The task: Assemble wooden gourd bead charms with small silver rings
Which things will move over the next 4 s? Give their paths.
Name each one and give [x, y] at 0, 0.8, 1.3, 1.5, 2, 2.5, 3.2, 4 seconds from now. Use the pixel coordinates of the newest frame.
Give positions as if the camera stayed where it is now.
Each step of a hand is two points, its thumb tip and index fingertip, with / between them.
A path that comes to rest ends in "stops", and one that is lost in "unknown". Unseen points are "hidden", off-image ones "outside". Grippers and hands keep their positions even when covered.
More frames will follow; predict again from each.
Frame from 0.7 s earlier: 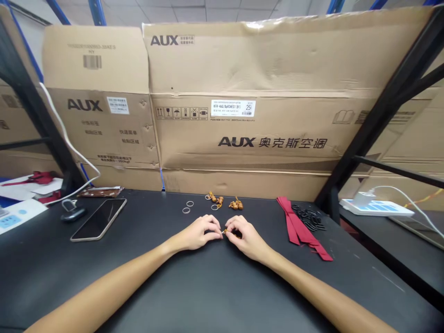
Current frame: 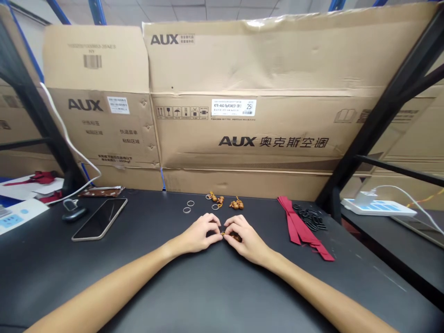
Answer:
wooden gourd bead charm: [232, 236] [229, 235] [232, 236] [233, 235] [232, 231] [216, 207] stops
small silver ring: [222, 234] [221, 233] [221, 232] [221, 233] [220, 231] [211, 213] [207, 204] [207, 204]
left hand: [222, 237]/[220, 239] [221, 238]/[221, 238] [221, 237]/[221, 240] [223, 240]/[221, 240] [222, 237]/[219, 238] [219, 232]/[217, 221] [221, 241]/[221, 221] [221, 240]/[221, 221]
right hand: [227, 234]/[227, 238] [227, 236]/[227, 239] [229, 234]/[228, 237] [229, 234]/[229, 237] [229, 230]/[229, 226] [230, 233]/[228, 224] [228, 239]/[225, 221] [228, 239]/[225, 222]

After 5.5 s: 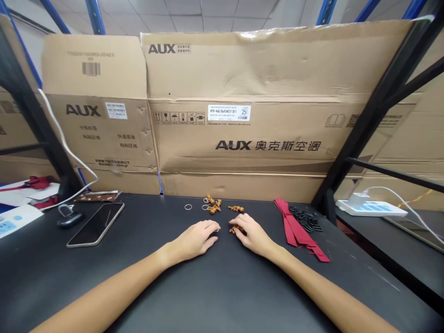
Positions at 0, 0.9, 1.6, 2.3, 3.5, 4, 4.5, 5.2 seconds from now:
wooden gourd bead charm: [236, 229] [234, 233] [232, 234] [227, 238] [229, 235] [229, 239] stops
left hand: [217, 238]/[223, 231] [218, 239]/[220, 239] [218, 237]/[217, 241] [215, 228]/[213, 238] [217, 234]/[216, 240] [216, 234]/[214, 239] [216, 232]/[216, 239] [218, 238]/[217, 243]
right hand: [236, 228]/[229, 225] [232, 230]/[232, 235] [233, 230]/[233, 236] [227, 235]/[227, 241] [228, 229]/[231, 237] [234, 237]/[228, 232] [228, 239]/[227, 240] [224, 239]/[225, 239]

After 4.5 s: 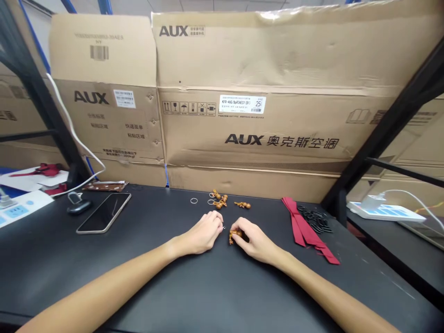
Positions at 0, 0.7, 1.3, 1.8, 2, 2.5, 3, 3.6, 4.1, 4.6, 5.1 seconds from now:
left hand: [222, 227]/[222, 233] [225, 232]/[223, 238] [225, 232]/[223, 239] [226, 233]/[224, 240] [226, 233]/[225, 239] [226, 236]/[223, 237] [221, 232]/[219, 231] stops

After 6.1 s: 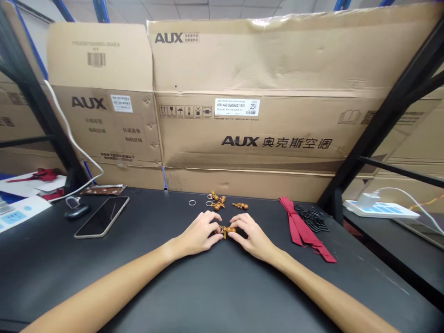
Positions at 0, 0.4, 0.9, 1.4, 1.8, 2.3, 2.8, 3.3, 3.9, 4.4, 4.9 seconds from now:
wooden gourd bead charm: [229, 230] [232, 227] [229, 230] [230, 229] [227, 224] [222, 211] stops
small silver ring: [221, 229] [223, 228] [221, 228] [220, 224] [219, 227] [214, 209] stops
left hand: [222, 236]/[220, 236] [220, 232]/[222, 235] [221, 228]/[220, 233] [219, 223]/[218, 229] [219, 230]/[218, 230] [218, 229]/[214, 216] [218, 231]/[218, 218] [219, 225]/[217, 212] [217, 229]/[217, 216] [217, 229]/[216, 216] [215, 225]/[214, 217]
right hand: [231, 232]/[231, 231] [233, 228]/[234, 227] [231, 233]/[230, 231] [232, 229]/[233, 231] [236, 224]/[239, 228] [230, 237]/[226, 220] stops

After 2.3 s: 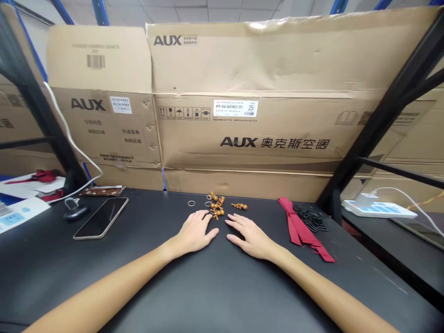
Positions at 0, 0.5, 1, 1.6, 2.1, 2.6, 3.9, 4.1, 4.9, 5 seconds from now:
wooden gourd bead charm: [240, 206] [240, 206] [240, 206] [240, 206] [240, 206] [240, 206] [237, 227] [239, 228] stops
small silver ring: [191, 203] [191, 203] [191, 203] [191, 203] [191, 203] [191, 203] [220, 229] stops
left hand: [217, 229]/[213, 216] [217, 231]/[217, 218] [218, 226]/[216, 212] [216, 230]/[216, 216] [216, 230]/[215, 217] [214, 226]/[213, 218] [221, 235]/[221, 235] stops

